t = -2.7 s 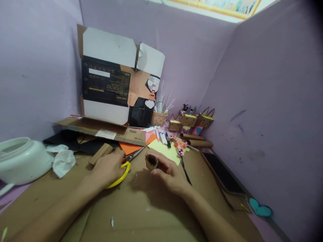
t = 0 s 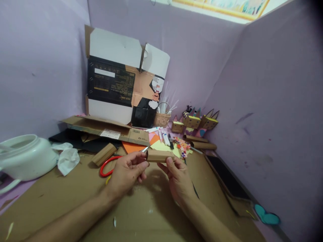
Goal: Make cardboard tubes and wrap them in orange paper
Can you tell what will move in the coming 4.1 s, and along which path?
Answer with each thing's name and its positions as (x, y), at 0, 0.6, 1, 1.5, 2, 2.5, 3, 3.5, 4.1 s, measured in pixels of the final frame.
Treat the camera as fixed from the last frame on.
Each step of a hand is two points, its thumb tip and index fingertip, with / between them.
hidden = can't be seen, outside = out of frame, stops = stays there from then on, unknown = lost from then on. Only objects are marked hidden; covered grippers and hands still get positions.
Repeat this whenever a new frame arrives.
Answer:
brown cardboard tube: (159, 157) (153, 161) (156, 169) (157, 166) (161, 160) (160, 163) (159, 164) (158, 166) (159, 167)
brown cardboard tube: (104, 155) (104, 155) (104, 155) (104, 155) (104, 155) (108, 152) (144, 162) (149, 167) (149, 168)
left hand: (150, 162)/(148, 158) (146, 165)/(146, 177) (155, 173)/(153, 187) (154, 167)/(152, 180) (155, 163)/(152, 168) (107, 159)/(106, 155) (146, 170)/(146, 155) (152, 177)/(153, 165) (149, 177)/(153, 167)
right hand: (167, 157)/(162, 156) (161, 162)/(154, 163) (162, 162)/(158, 166) (163, 161)/(160, 165) (159, 168)/(159, 151) (158, 172)/(157, 163) (155, 175)/(155, 162) (153, 179)/(150, 167) (152, 178)/(150, 170)

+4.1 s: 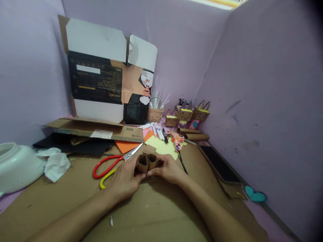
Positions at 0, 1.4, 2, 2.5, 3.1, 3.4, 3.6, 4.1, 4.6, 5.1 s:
brown cardboard tube: (142, 165) (140, 161) (145, 159) (144, 160) (144, 160) (143, 160) (144, 162) (143, 176) (143, 181) (145, 183)
left hand: (144, 173)/(147, 164) (142, 168)/(141, 157) (145, 167)/(141, 150) (137, 170)/(143, 160) (143, 166)/(139, 153) (143, 169)/(139, 158) (147, 176)/(139, 163) (142, 173)/(141, 181) (142, 172)/(142, 183) (143, 175)/(142, 185)
right hand: (146, 174)/(144, 166) (154, 157)/(155, 145) (148, 164)/(146, 149) (149, 163)/(150, 149) (147, 172)/(148, 151) (148, 168)/(157, 150) (148, 168)/(155, 152) (143, 181)/(142, 155) (146, 173)/(140, 171) (146, 175)/(144, 174)

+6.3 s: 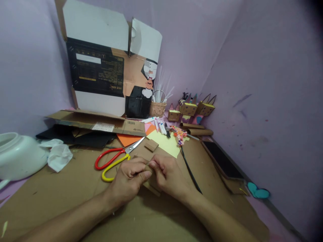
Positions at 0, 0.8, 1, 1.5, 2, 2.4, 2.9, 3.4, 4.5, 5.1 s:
brown cardboard tube: (151, 176) (150, 162) (151, 162) (149, 168) (145, 164) (145, 158) (146, 156) (140, 159) (148, 187) (141, 209)
left hand: (150, 172)/(144, 186) (145, 164)/(147, 172) (147, 164)/(151, 169) (146, 170)/(150, 177) (143, 166)/(146, 174) (145, 164)/(150, 163) (145, 161)/(146, 168) (136, 153)/(138, 160) (135, 193)/(149, 196) (152, 196)/(147, 194)
right hand: (152, 162)/(154, 174) (151, 161)/(147, 156) (151, 163)/(144, 157) (150, 165)/(147, 172) (152, 163)/(148, 164) (153, 161)/(150, 158) (153, 158)/(152, 148) (162, 145)/(160, 144) (154, 199)/(163, 188) (149, 204)/(153, 188)

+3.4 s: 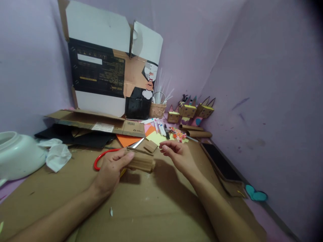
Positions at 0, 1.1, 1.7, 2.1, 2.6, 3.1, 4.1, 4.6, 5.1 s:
brown cardboard tube: (139, 160) (147, 189) (140, 211) (141, 222) (149, 213) (148, 209) (141, 169) (141, 172) (140, 171)
left hand: (135, 153)/(137, 161) (134, 194)/(148, 197) (151, 197)/(146, 195) (153, 213)/(144, 208) (150, 225)/(142, 224) (147, 215)/(137, 218) (134, 173)/(145, 160) (138, 177)/(146, 164) unknown
right hand: (161, 146)/(160, 146) (153, 200)/(162, 190) (148, 205)/(152, 189) (153, 228)/(157, 212) (152, 225)/(164, 222) (153, 217)/(158, 235) (169, 162)/(167, 158) (171, 151)/(172, 150) (196, 128)/(199, 132)

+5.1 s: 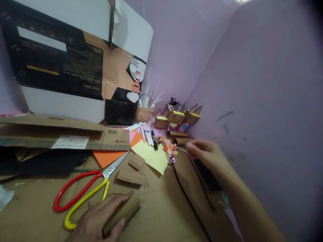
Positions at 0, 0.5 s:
right hand: (187, 143)/(188, 148) (169, 150)/(171, 152)

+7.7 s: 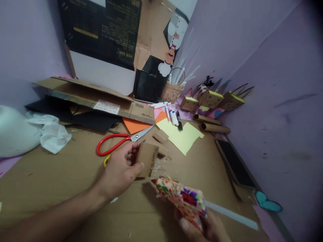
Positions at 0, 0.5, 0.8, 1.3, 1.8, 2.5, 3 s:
brown cardboard tube: (147, 160) (149, 168) (151, 172) (154, 170) (160, 187) (157, 209) (159, 210)
left hand: (146, 163)/(145, 149) (146, 167)/(147, 151) (145, 170)/(148, 153) (150, 170)/(153, 154) (152, 189)/(164, 166) (159, 197)/(153, 208) (155, 197)/(150, 202)

